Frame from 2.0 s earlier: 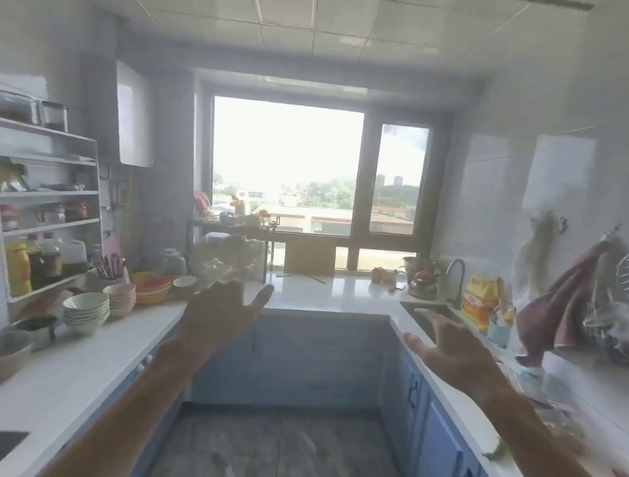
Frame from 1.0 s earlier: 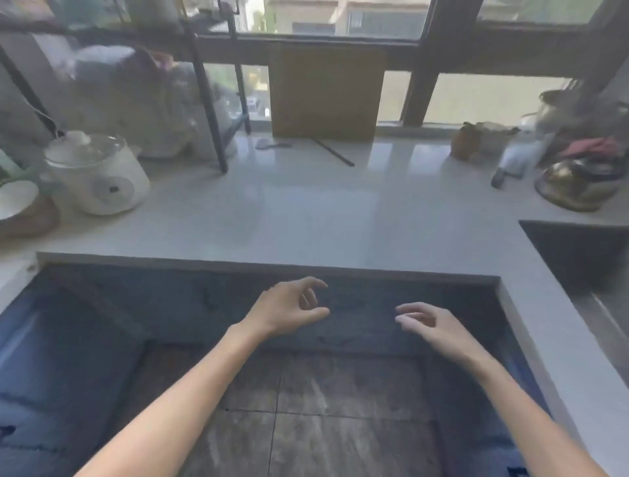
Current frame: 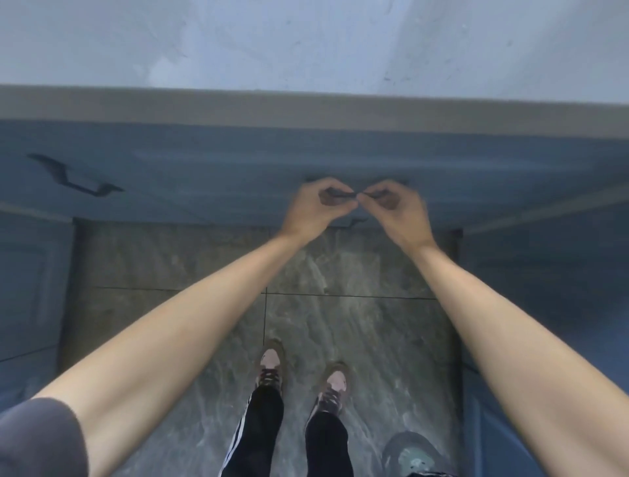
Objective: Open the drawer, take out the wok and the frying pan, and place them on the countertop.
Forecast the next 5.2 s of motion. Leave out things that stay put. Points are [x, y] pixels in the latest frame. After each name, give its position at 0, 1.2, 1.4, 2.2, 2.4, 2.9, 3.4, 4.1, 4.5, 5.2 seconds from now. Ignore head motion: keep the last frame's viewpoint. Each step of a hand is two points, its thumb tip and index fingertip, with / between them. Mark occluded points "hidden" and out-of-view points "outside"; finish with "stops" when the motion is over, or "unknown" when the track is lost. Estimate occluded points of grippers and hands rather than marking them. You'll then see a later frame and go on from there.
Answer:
blue drawer with wire rack: [356, 191] [350, 369] [353, 400] outside stops
large black wok: hidden outside outside outside outside [342, 291] [339, 296] [336, 420] [163, 38] outside
left hand: [356, 206]/[354, 196] [343, 403]/[344, 390] [340, 433]/[341, 420] unknown
right hand: [360, 197]/[364, 195] [360, 405]/[363, 403] [360, 439]/[363, 439] outside outside [480, 328]/[468, 310] [511, 336]/[499, 319] outside unknown

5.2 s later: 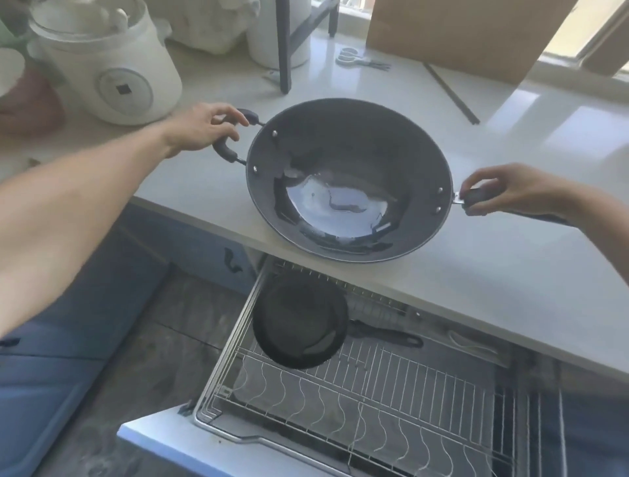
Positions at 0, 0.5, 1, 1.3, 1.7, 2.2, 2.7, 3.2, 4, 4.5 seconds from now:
blue drawer with wire rack: [324, 452] [324, 452] [324, 452] [324, 452] [324, 452] [324, 452] [324, 452] [324, 452] outside [368, 437]
small black frying pan: [301, 320] [301, 320] [302, 317] [316, 346] [394, 434] outside [626, 308] [605, 306] stops
left hand: [237, 132]/[251, 127] [277, 319]/[284, 310] [259, 343]/[261, 329] [273, 358]/[273, 341] [320, 424]/[341, 389] [545, 361]/[574, 313] [565, 292]/[573, 260] [576, 337]/[565, 306] outside [355, 472]/[356, 461]
right hand: [471, 216]/[463, 204] [376, 363]/[371, 353] [367, 346]/[362, 335] [384, 391]/[380, 376] outside outside outside outside outside [369, 470]/[371, 462]

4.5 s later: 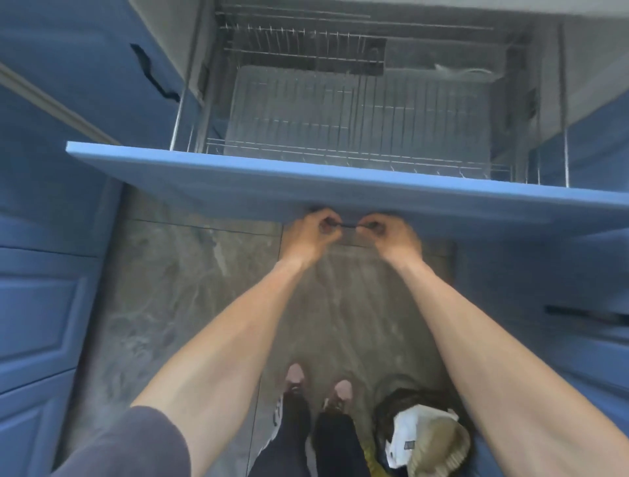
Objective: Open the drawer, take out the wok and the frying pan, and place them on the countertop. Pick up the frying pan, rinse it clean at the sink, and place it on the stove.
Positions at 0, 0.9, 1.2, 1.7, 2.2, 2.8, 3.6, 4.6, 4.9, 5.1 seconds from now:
blue drawer with wire rack: [349, 202] [357, 117] [383, 121] [383, 121] hidden hidden hidden hidden hidden hidden
left hand: [340, 233]/[341, 225] [350, 107]/[348, 108] [368, 93]/[373, 86] outside outside outside outside outside outside outside
right hand: [355, 229]/[357, 226] [371, 93]/[374, 105] [385, 76]/[386, 81] outside outside outside outside outside outside outside

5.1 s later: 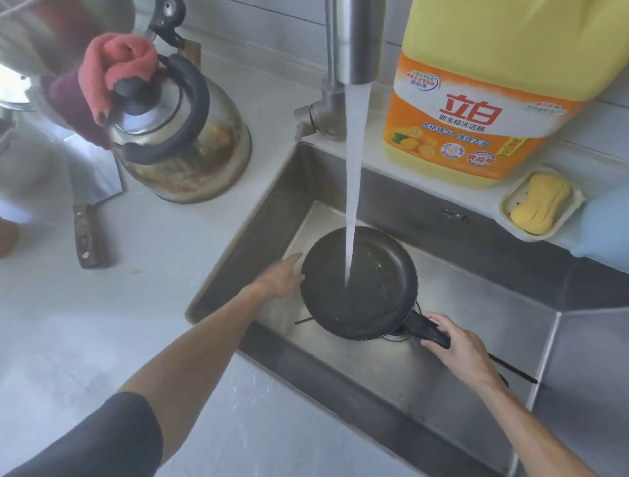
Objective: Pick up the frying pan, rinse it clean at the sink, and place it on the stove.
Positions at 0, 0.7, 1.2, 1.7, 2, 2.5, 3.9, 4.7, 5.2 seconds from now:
small black frying pan: [359, 283] [363, 308] [382, 270] [355, 281] [387, 284] [356, 261] [341, 262] [375, 249] [386, 232]
left hand: [304, 277]/[300, 253] [305, 272]/[317, 241] [308, 276]/[309, 228] [291, 248]/[310, 217] [310, 283]/[321, 248] [282, 248]/[290, 208] [271, 233]/[282, 200] [302, 266]/[297, 241] [303, 231]/[303, 203]
right hand: [422, 345]/[421, 318] [457, 384]/[454, 344] [483, 345]/[478, 313] [444, 364]/[441, 330] [502, 339]/[484, 302] [443, 346]/[439, 311] [423, 351]/[424, 323] [491, 310]/[495, 272] [474, 308]/[488, 291]

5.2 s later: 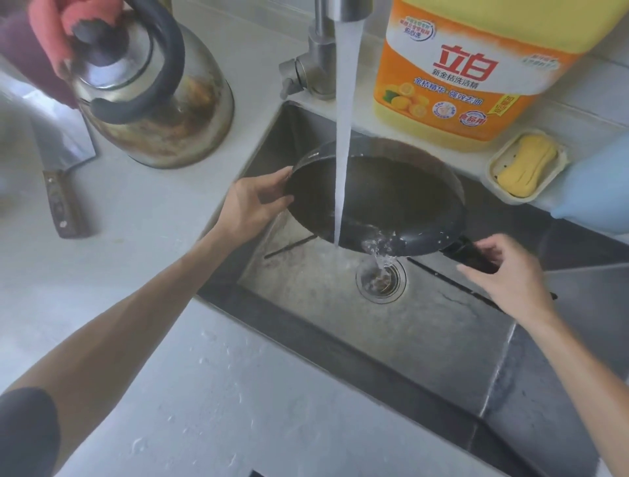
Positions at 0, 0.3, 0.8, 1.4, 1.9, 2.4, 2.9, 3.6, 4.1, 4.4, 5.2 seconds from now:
small black frying pan: [374, 198] [367, 213] [362, 212] [361, 216] [343, 219] [354, 223] [346, 240] [349, 236] [355, 241] [356, 239] [351, 244]
left hand: [291, 196]/[290, 167] [283, 214]/[291, 179] [288, 178]/[294, 162] [294, 194]/[299, 149] [275, 217]/[274, 169] [287, 225]/[291, 151] [279, 229]/[281, 194] [287, 231]/[290, 161] [283, 254]/[284, 197] [278, 265]/[275, 193] [289, 223]/[275, 239]
right hand: [457, 270]/[471, 253] [458, 264]/[472, 256] [440, 266]/[460, 260] [427, 279]/[449, 276] [423, 263]/[447, 256] [425, 280]/[449, 276] [436, 274]/[459, 267] [419, 293]/[431, 291] [468, 274]/[473, 267] [466, 281]/[474, 271] [437, 280]/[437, 253]

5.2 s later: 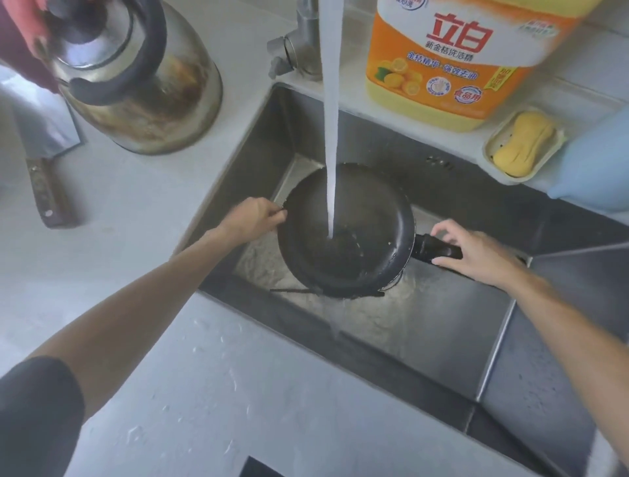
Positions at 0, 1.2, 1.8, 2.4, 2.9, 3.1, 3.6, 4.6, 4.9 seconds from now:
small black frying pan: [346, 230] [337, 257] [336, 254] [360, 255] [441, 175] [476, 156] [611, 198] hidden hidden
left hand: [283, 210]/[268, 226] [272, 83]/[271, 65] [292, 255]/[298, 226] [287, 246]/[301, 211] [301, 210]/[333, 102] [322, 189]/[352, 84] [407, 214]/[451, 63] unknown
right hand: [433, 265]/[432, 237] [414, 280]/[410, 259] [411, 280]/[405, 256] [470, 297]/[460, 256] [605, 267]/outside outside outside unknown

